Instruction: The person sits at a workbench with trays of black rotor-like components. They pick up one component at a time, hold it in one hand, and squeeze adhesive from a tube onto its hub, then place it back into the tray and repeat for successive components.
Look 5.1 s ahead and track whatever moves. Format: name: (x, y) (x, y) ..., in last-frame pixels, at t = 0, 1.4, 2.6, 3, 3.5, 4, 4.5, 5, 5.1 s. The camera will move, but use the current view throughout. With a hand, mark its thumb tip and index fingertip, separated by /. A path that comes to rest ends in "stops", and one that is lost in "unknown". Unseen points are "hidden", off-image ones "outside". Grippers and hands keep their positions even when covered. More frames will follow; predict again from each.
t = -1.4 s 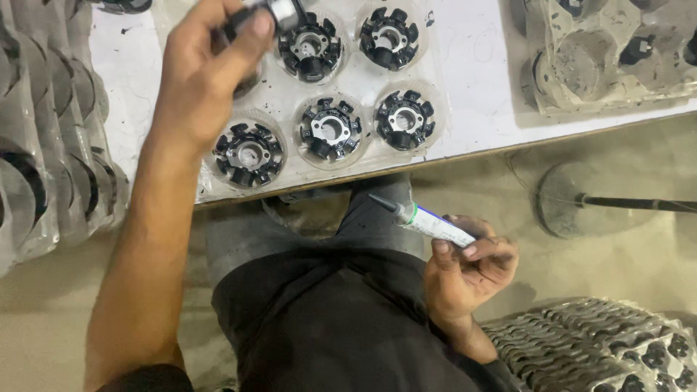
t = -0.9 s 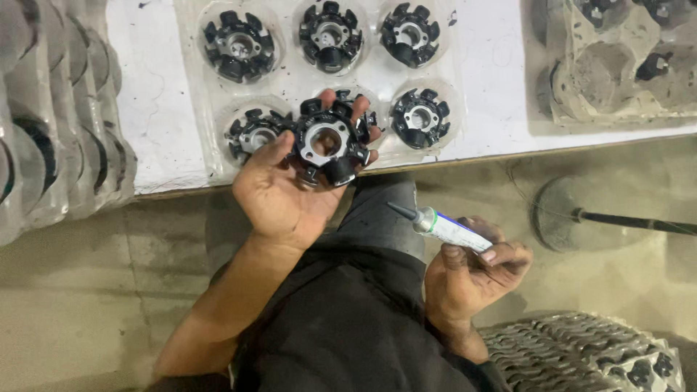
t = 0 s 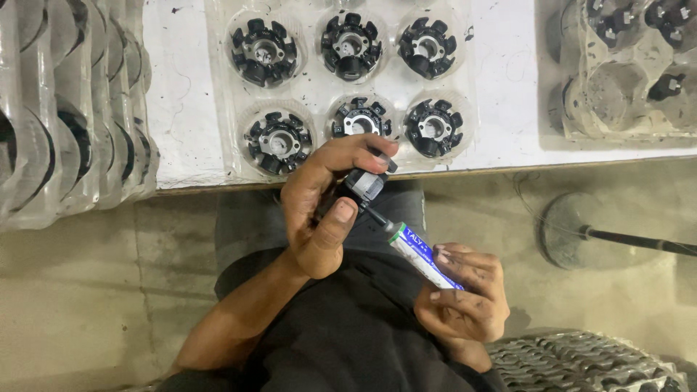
blue and white adhesive tube: (418, 253) (428, 249) (448, 234) (451, 233) (457, 236) (458, 221) (428, 234) stops
black rotor with metal hub: (357, 187) (347, 188) hidden hidden outside stops
black rotor with metal hub: hidden hidden hidden hidden hidden outside (337, 151) (383, 159) (383, 156)
left hand: (349, 203)/(372, 171) (292, 170)/(340, 140) unknown
right hand: (424, 275)/(444, 288) (443, 272)/(456, 280) (448, 245)/(481, 268) (451, 244)/(477, 265) (457, 249)/(483, 270) (461, 239)/(489, 250) (435, 247)/(467, 262) (428, 237)/(453, 267) (431, 234)/(451, 265)

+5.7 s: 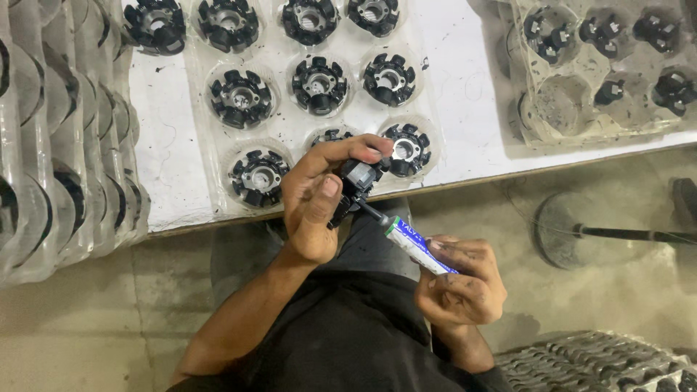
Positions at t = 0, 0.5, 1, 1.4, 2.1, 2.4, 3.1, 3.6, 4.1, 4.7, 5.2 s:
blue and white adhesive tube: (414, 245) (418, 246) (424, 243) (425, 242) (450, 237) (435, 239) (415, 233) (409, 256) (420, 258) (423, 260) (419, 270)
black rotor with metal hub: (353, 185) (349, 185) (348, 186) (347, 186) hidden hidden outside stops
black rotor with metal hub: (310, 19) (310, 19) (310, 19) (310, 19) (310, 19) (310, 19) (310, 19) (310, 19) (308, 70) (361, 196) (372, 213)
left hand: (333, 180)/(368, 161) (320, 173)/(358, 156) (301, 169)/(340, 143) (304, 166)/(343, 148) unknown
right hand: (426, 254)/(443, 275) (430, 253)/(446, 277) (433, 244)/(452, 276) (432, 242)/(451, 273) (448, 245)/(474, 266) (436, 249)/(457, 267) (420, 244)/(439, 259) (414, 270)/(438, 285) (421, 275)/(447, 287) (422, 260)/(449, 291) (429, 277)/(447, 300)

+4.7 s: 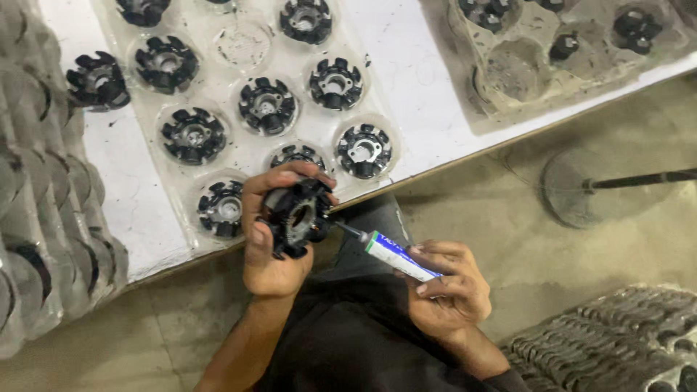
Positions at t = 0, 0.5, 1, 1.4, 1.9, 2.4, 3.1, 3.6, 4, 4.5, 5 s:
blue and white adhesive tube: (399, 258) (395, 270) (400, 270) (399, 271) (404, 264) (399, 270) (432, 239) (433, 234) (449, 233) (403, 221) (397, 265)
black rotor with metal hub: (296, 216) (308, 231) (307, 225) (301, 227) (298, 228) (302, 229) (228, 68) (248, 45) (240, 38) stops
black rotor with metal hub: hidden hidden hidden hidden hidden hidden hidden hidden hidden (232, 145) (283, 228)
left hand: (258, 227)/(289, 176) (290, 240)/(323, 203) (293, 229)/(323, 201) (287, 229)/(316, 203) (261, 224)/(291, 187) (266, 221)/(299, 193) (188, 53)/(219, 43) (220, 5)/(216, 1) unknown
right hand: (399, 258)/(428, 285) (408, 274)/(425, 295) (410, 279)/(425, 295) (409, 279)/(426, 296) (410, 272)/(431, 294) (411, 280)/(429, 296) (427, 244)/(460, 263) (431, 242)/(460, 257) (449, 243)/(475, 254) (412, 236)/(436, 234) (401, 268)/(424, 290)

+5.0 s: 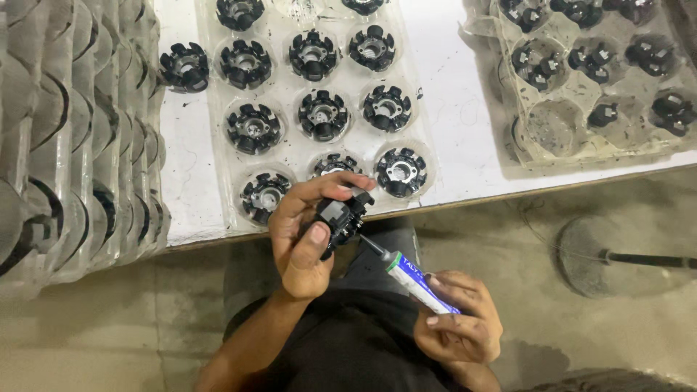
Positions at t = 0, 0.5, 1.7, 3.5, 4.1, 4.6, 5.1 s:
blue and white adhesive tube: (417, 283) (411, 289) (419, 286) (445, 168) (462, 163) (434, 234) (422, 277)
black rotor with metal hub: (341, 220) (346, 227) (341, 228) hidden (304, 1) stops
black rotor with metal hub: (372, 48) (372, 48) (372, 48) (372, 48) (398, 60) (336, 183) (360, 214)
left hand: (322, 229)/(344, 194) (342, 240)/(359, 208) (299, 220)/(334, 190) unknown
right hand: (419, 288)/(439, 312) (425, 289)/(438, 321) (427, 293)/(442, 315) (443, 177)/(452, 189) (461, 174)/(474, 187) (430, 244)/(460, 256) (428, 279)/(446, 309)

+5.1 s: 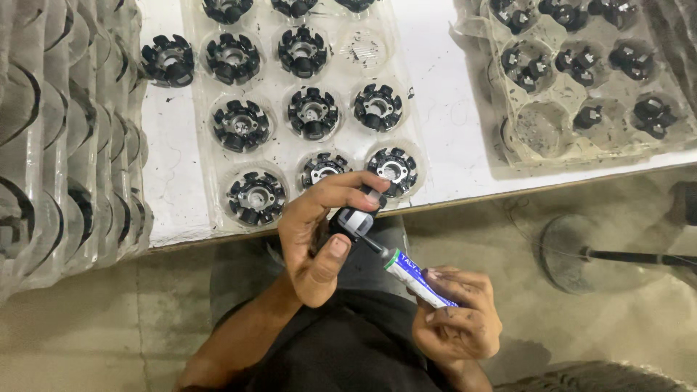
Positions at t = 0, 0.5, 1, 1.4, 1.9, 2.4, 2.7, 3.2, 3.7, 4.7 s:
blue and white adhesive tube: (415, 279) (413, 279) (410, 278) (417, 280) (414, 278) (493, 270) (450, 166) (439, 167) (438, 164) (429, 275)
black rotor with metal hub: (355, 218) (352, 219) (345, 216) (334, 221) (334, 220) (287, 185) (314, 47) (363, 47) stops
black rotor with metal hub: (355, 2) hidden hidden hidden hidden hidden hidden hidden (369, 9) (357, 209)
left hand: (346, 237)/(367, 201) (338, 223)/(364, 194) (324, 217)/(351, 192) (289, 209)/(326, 181) (294, 203)/(330, 185) (240, 161)/(288, 142) (284, 5)/(313, 16) unknown
right hand: (420, 281)/(439, 311) (421, 285)/(439, 307) (419, 286)/(436, 308) (421, 283)/(438, 309) (421, 284)/(437, 305) (484, 264)/(508, 292) (449, 174)/(462, 192) (437, 176)/(446, 188) (435, 174)/(444, 185) (426, 273)/(452, 302)

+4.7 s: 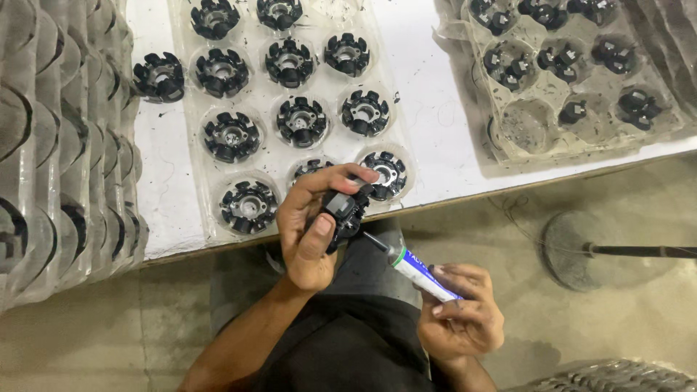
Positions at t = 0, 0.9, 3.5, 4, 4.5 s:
blue and white adhesive tube: (421, 275) (410, 276) (438, 173) (440, 181) (438, 172)
black rotor with metal hub: (343, 212) (347, 210) hidden (334, 7) (334, 7)
left hand: (327, 219)/(351, 188) (341, 214)/(359, 187) unknown
right hand: (419, 274)/(445, 301) (419, 288)/(438, 306) (435, 181)/(442, 195) (436, 188)/(445, 203) (435, 180)/(442, 194)

